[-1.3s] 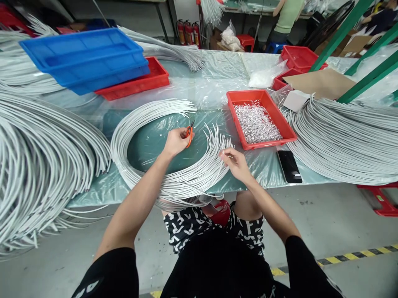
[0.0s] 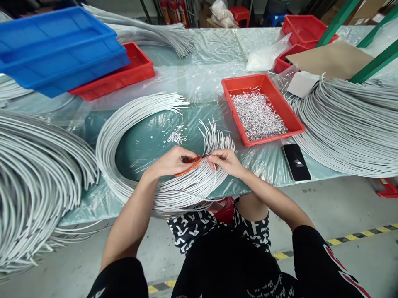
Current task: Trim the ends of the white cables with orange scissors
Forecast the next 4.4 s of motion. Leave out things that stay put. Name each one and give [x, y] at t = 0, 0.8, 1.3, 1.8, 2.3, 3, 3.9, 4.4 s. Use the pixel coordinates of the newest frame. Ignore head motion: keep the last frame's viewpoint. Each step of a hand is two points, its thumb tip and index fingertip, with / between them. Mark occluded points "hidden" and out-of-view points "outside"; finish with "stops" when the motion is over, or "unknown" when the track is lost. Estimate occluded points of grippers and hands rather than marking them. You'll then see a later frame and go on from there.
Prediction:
left hand: [201, 165]/[193, 169] [202, 167]/[195, 170] [201, 166]/[195, 171] [201, 165]/[194, 172] [202, 166]/[192, 172] [203, 161]/[199, 158] [206, 161]/[203, 159] [208, 162]/[205, 160]
right hand: [208, 157]/[205, 163] [207, 157]/[205, 164] [207, 158]/[205, 164] [207, 158]/[207, 164] [207, 161]/[214, 162] [207, 160]/[206, 163] [206, 163]/[207, 165] [203, 165]/[208, 164]

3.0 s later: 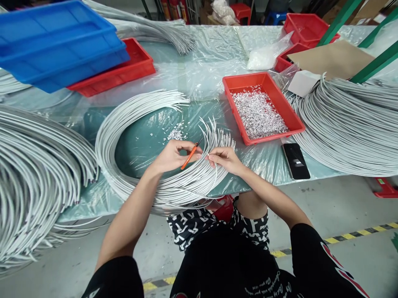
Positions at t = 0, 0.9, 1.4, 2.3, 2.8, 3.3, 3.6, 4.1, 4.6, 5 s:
left hand: [203, 158]/[200, 155] [207, 159]/[204, 156] [209, 160]/[205, 158] [208, 158]/[202, 158] [208, 160]/[203, 158] [207, 155]/[201, 155] [209, 159]/[202, 158] [210, 162]/[204, 160] [207, 161]/[202, 161] [206, 159]/[202, 159]

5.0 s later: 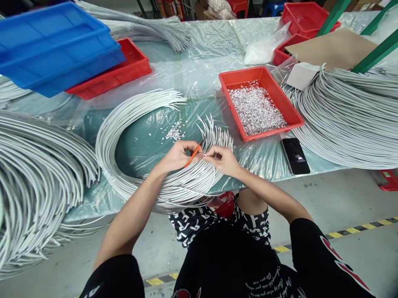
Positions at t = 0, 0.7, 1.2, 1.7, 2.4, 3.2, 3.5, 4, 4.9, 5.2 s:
orange scissors: [194, 154] [171, 132] [174, 133] [177, 134] [182, 137] [189, 147] [194, 160] stops
white cable: [192, 169] [194, 203] [203, 203] [200, 207] hidden hidden hidden hidden hidden hidden
left hand: [203, 157]/[200, 157] [175, 134]/[174, 138] [178, 134]/[176, 138] unknown
right hand: [202, 158]/[208, 160] [222, 200]/[220, 202] [225, 189]/[223, 195] [218, 205]/[224, 213] [222, 164]/[231, 170] [210, 149]/[208, 156] [211, 152]/[209, 160] [211, 154]/[208, 162] [209, 158]/[214, 161] [210, 157]/[213, 161]

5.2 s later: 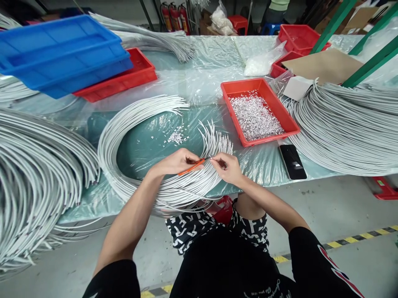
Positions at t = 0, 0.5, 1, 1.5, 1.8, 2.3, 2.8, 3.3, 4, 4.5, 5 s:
orange scissors: [197, 165] [193, 158] [196, 158] [195, 156] [189, 146] [193, 149] [192, 148] [193, 149] [193, 150] [198, 156] [199, 162]
white cable: [199, 174] [199, 173] [196, 171] [194, 172] [201, 184] [196, 210] hidden hidden hidden hidden hidden
left hand: [205, 169]/[190, 171] [205, 162]/[202, 162] [209, 163]/[206, 161] [206, 157]/[201, 158] [194, 148]/[192, 150] [196, 150]/[190, 154] [196, 150]/[189, 154] [196, 150]/[189, 155] [196, 151]/[190, 155] [204, 159]/[196, 161] [207, 164]/[197, 168]
right hand: [211, 159]/[214, 164] [213, 158]/[209, 162] [207, 162]/[209, 168] [207, 163]/[209, 168] [215, 174]/[215, 177] [225, 203]/[223, 204] [227, 187]/[225, 188] [230, 164]/[233, 159] [225, 161]/[222, 154] [214, 154]/[211, 157] [214, 154]/[210, 158]

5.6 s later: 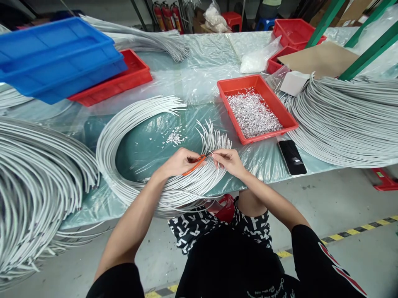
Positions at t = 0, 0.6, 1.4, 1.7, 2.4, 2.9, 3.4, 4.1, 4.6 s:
orange scissors: [198, 162] [199, 162] [199, 162] [197, 158] [199, 158] [198, 158] [198, 158] [194, 153] [168, 134]
white cable: [201, 171] [201, 172] [201, 172] [202, 172] [196, 171] [195, 172] [195, 172] [194, 174] [211, 184]
left hand: [207, 164]/[191, 168] [207, 165]/[192, 168] [207, 165]/[192, 168] [206, 160]/[195, 164] [212, 163]/[207, 161] [210, 161]/[205, 160] [210, 160]/[205, 160] [205, 154]/[201, 154] [176, 136]/[172, 139]
right hand: [212, 154]/[210, 159] [212, 156]/[211, 159] [215, 154]/[212, 163] [213, 156]/[215, 161] [209, 160]/[214, 166] [208, 160]/[209, 163] [210, 159]/[207, 164] [206, 164]/[207, 166] [228, 167]/[226, 166]

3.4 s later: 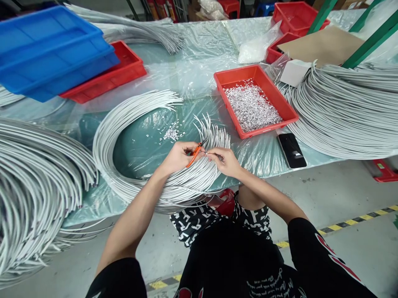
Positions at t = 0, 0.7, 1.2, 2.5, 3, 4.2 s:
orange scissors: [195, 153] [192, 149] [165, 130] [180, 128] [206, 137] [210, 160]
white cable: [193, 168] [192, 170] [210, 179] hidden hidden hidden
left hand: [208, 156]/[203, 156] [203, 150]/[199, 150] [173, 132]/[169, 135] [184, 132]/[182, 134] [209, 139]/[200, 142] [214, 162]/[210, 169]
right hand: [208, 154]/[206, 159] [204, 159]/[205, 162] [226, 162]/[224, 161] [226, 165]/[230, 170] [226, 154]/[223, 154] [226, 155]/[222, 164]

